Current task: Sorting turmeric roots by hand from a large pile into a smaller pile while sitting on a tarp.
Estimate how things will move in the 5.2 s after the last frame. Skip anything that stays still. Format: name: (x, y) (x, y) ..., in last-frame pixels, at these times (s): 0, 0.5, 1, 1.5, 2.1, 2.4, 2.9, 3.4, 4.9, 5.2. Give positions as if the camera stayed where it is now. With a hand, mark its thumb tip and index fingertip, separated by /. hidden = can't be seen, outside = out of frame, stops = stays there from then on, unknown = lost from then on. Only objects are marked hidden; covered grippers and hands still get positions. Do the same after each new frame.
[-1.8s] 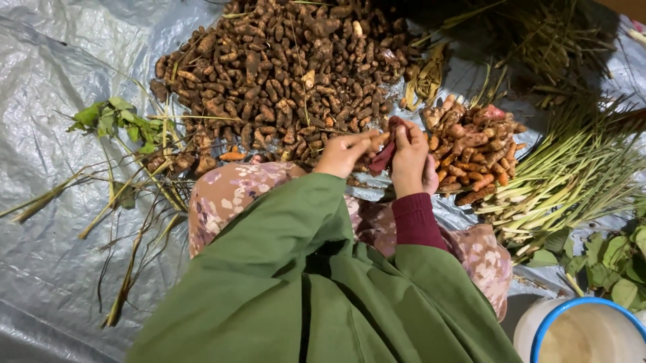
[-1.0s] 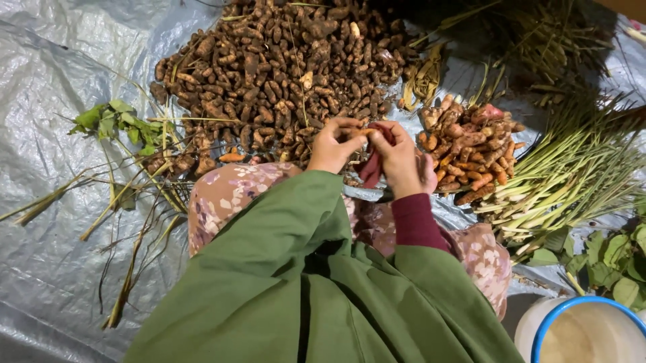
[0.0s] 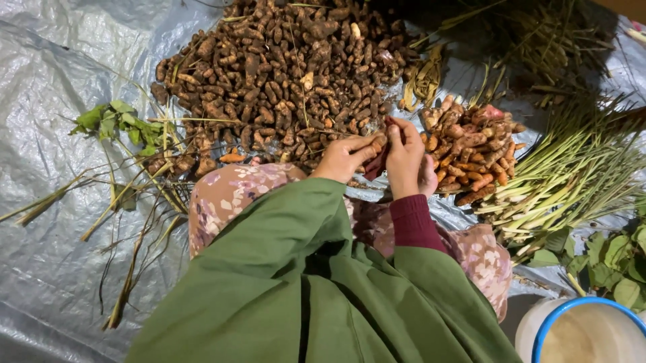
dark red cloth: (378, 161) (369, 166) (369, 167) (367, 168) (357, 173) (369, 178) (367, 184) (379, 179) (365, 173) (371, 169)
orange-brown turmeric root: (376, 143) (370, 142) (363, 141) (364, 141) (356, 139) (368, 156) (358, 156) (369, 152) (358, 143) (359, 143)
left hand: (377, 151)/(378, 138) (370, 152)/(368, 141) (371, 151)/(371, 139) (362, 148)/(364, 152) (352, 144)/(353, 138) (368, 167)/(364, 161) (360, 163)/(359, 156) (363, 154)/(363, 149) (364, 147)/(360, 142) (363, 145)/(358, 142)
right hand: (393, 127)/(389, 119) (381, 130)/(373, 130) (369, 137)/(366, 126) (372, 134)/(371, 127) (356, 146)/(363, 121) (374, 143)/(373, 141) (360, 160)/(359, 145) (393, 138)/(382, 130) (369, 146)/(364, 130) (384, 140)/(380, 132)

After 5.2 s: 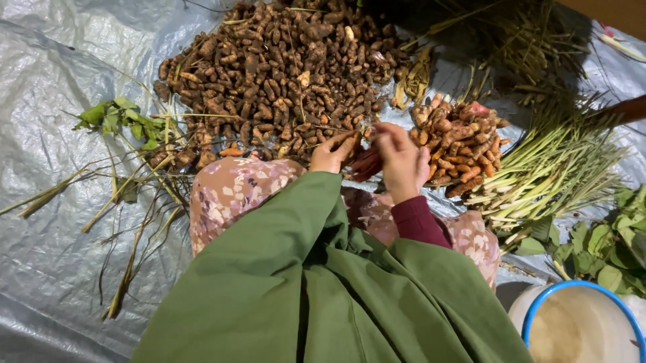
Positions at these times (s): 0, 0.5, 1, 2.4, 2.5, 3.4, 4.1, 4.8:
dark red cloth: (366, 163) (361, 168) (356, 170) (421, 152) (421, 148) (418, 139) (400, 141) (375, 159)
small dark turmeric root: hidden hidden hidden hidden hidden hidden (342, 141) (347, 153)
left hand: (358, 141)/(354, 137) (359, 158)/(358, 150) (356, 155)/(353, 146) (334, 126)/(335, 133) (320, 116)/(313, 124) (325, 119)/(336, 106) (354, 144)/(351, 123) (364, 159)/(360, 146)
right hand: (379, 135)/(376, 128) (368, 138)/(366, 133) (358, 146)/(357, 131) (458, 133)/(449, 136) (455, 125)/(445, 129) (442, 132)/(445, 129) (425, 121)/(428, 112) (386, 136)/(386, 125)

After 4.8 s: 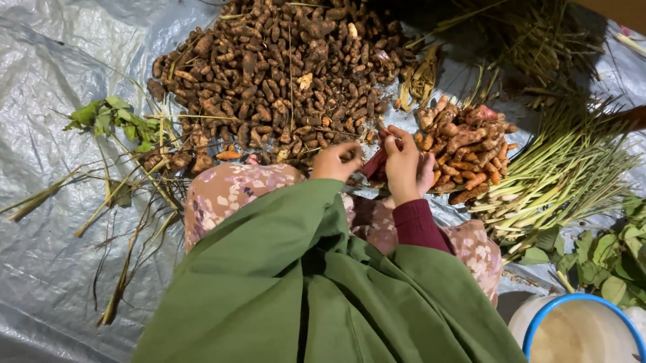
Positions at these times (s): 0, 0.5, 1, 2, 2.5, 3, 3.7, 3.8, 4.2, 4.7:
dark red cloth: (376, 162) (378, 165) (377, 163) (375, 157) (366, 168) (358, 172) (361, 167) (361, 167) (355, 173) (361, 167)
small brown turmeric root: hidden hidden hidden (366, 160) (367, 155) (356, 150) (356, 138) (358, 138) (357, 142) (366, 146)
left hand: (365, 162)/(361, 148) (320, 110)/(331, 92) (314, 105)/(316, 99) (366, 170)/(366, 160) (363, 167)/(367, 156) (356, 158)/(360, 148) (358, 141)/(355, 137) (359, 143)/(357, 135) (357, 148)/(359, 136) (363, 155)/(367, 142)
right hand: (389, 139)/(389, 128) (383, 139)/(385, 130) (386, 139)/(391, 128) (384, 138)/(380, 131) (377, 141)/(377, 139) (360, 148)/(356, 142) (365, 149)/(364, 137) (370, 146)/(369, 135) (359, 150)/(361, 126) (374, 141)/(370, 136)

